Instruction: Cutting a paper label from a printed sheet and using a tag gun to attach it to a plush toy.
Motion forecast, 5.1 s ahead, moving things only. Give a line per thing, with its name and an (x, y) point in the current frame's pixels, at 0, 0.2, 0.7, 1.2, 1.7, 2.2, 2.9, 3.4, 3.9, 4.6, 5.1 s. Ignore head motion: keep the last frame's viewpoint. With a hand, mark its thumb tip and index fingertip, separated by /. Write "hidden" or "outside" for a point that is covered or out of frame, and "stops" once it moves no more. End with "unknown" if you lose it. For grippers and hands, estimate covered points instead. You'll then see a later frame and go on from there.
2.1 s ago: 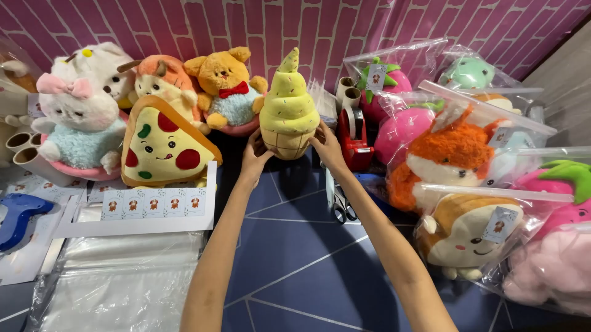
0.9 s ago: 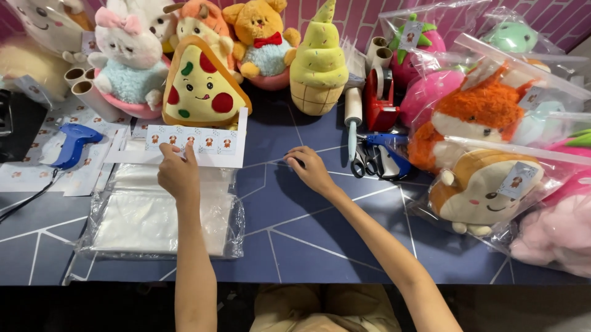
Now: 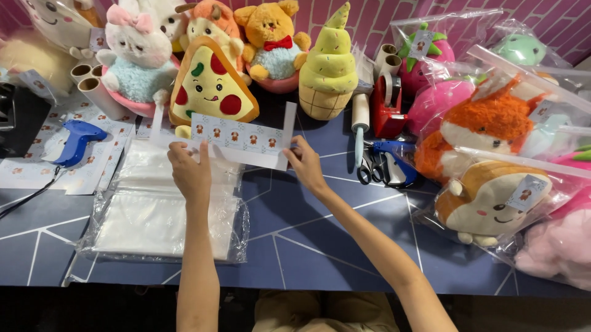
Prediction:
printed label sheet: (235, 138) (260, 138) (287, 122) (309, 192) (334, 146) (311, 154) (290, 141) (288, 140) (279, 139) (288, 144) (288, 145)
black-handled scissors: (367, 167) (367, 167) hidden hidden hidden hidden (367, 164) (401, 180) (349, 196) (323, 178) (324, 177)
left hand: (204, 143)/(185, 147) (228, 136)/(219, 149) (270, 133)/(254, 118) (306, 168)/(318, 152) (312, 162)/(312, 167) (325, 165)/(324, 164) (306, 151)/(305, 150) (306, 153)/(304, 148) (301, 149)/(301, 147) (312, 158)/(307, 154) (312, 160)/(305, 156)
right hand: (284, 150)/(285, 144) (311, 158)/(310, 153) (350, 167)/(342, 154) (351, 163)/(340, 157) (372, 151)/(368, 149) (350, 159)/(345, 158) (370, 175)/(381, 174) (411, 193)/(417, 195) (343, 211)/(346, 208) (313, 192)/(315, 184) (317, 190)/(315, 183)

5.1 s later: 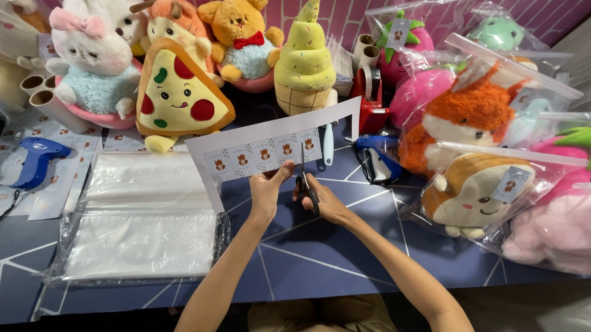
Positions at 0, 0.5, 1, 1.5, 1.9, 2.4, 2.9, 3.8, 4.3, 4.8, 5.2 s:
right hand: (297, 200)/(296, 190) (297, 201)/(295, 188) (300, 200)/(296, 188) (300, 202)/(297, 190) (299, 201)/(298, 191) (298, 200)/(300, 193) (297, 200)/(301, 195) (296, 198)/(303, 198) (296, 197)/(306, 199) stops

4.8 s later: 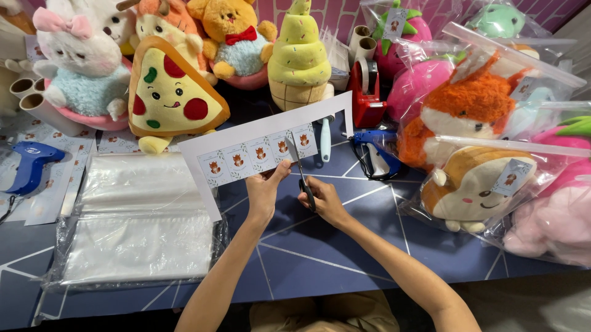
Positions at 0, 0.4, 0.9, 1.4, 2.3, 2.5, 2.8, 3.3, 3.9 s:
left hand: (289, 165)/(280, 161) (288, 162)/(278, 156) (296, 169)/(288, 167) (295, 172)/(288, 174) (294, 177)/(284, 173) (295, 177)/(285, 172) (294, 176)/(284, 173) stops

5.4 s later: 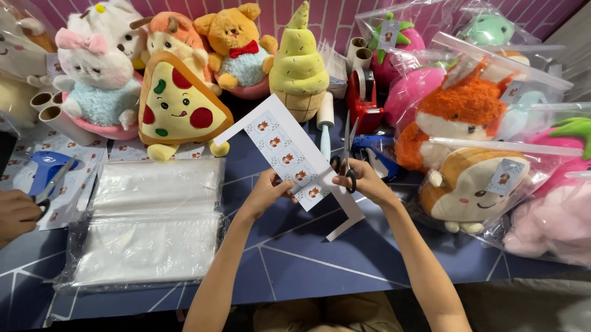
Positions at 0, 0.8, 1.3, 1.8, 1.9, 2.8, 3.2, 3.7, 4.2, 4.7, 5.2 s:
printed label sheet: (291, 158) (308, 138) (287, 136) (286, 134) (287, 134) (280, 133) stops
black-handled scissors: (347, 160) (343, 162) (337, 183) (326, 206) (326, 205) (312, 189) stops
left hand: (299, 183)/(298, 178) (305, 179)/(302, 168) (284, 164)/(285, 165) (284, 162)/(285, 163) (285, 164)/(287, 162) (277, 168)/(285, 158) (298, 172)/(285, 158) stops
right hand: (326, 182)/(333, 178) (320, 169)/(326, 168) (335, 204)/(340, 211) (323, 217)/(330, 236) (325, 214)/(326, 235) (305, 201)/(307, 215) stops

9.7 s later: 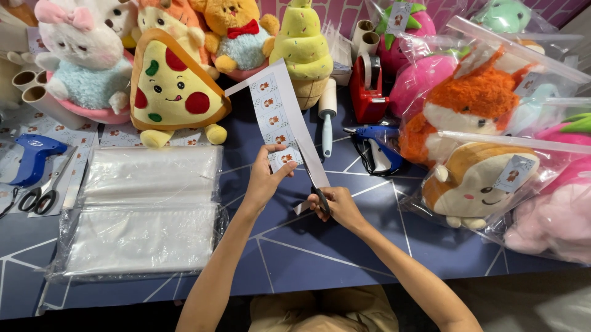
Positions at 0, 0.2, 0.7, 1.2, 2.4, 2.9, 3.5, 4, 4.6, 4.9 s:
printed label sheet: (280, 120) (280, 119) (281, 120) (280, 119) (280, 120) (280, 120) (280, 119) (274, 121) (279, 167) (279, 167)
black-handled scissors: (313, 184) (312, 183) (312, 183) (312, 183) (312, 183) (312, 183) (313, 183) (316, 194) (369, 172) (359, 176)
small blue paper label: (284, 160) (284, 159) (285, 159) (284, 159) (284, 159) (284, 158) (287, 160) (273, 156) (269, 156) (277, 155)
left hand: (295, 163)/(284, 148) (294, 161)/(283, 148) (294, 162)/(284, 148) (294, 160)/(284, 148) (294, 161)/(283, 148) (293, 161)/(284, 148) (296, 162)/(286, 149) (285, 155)/(273, 143) (272, 155)/(265, 146) (278, 159)/(274, 144)
right hand: (307, 196)/(315, 208) (306, 197)/(313, 208) (306, 197)/(313, 208) (306, 196)/(314, 208) (307, 197)/(314, 209) (307, 197)/(315, 210) (308, 196)/(314, 207) (313, 203)/(322, 219) (371, 186)/(370, 192) (362, 190)/(373, 180)

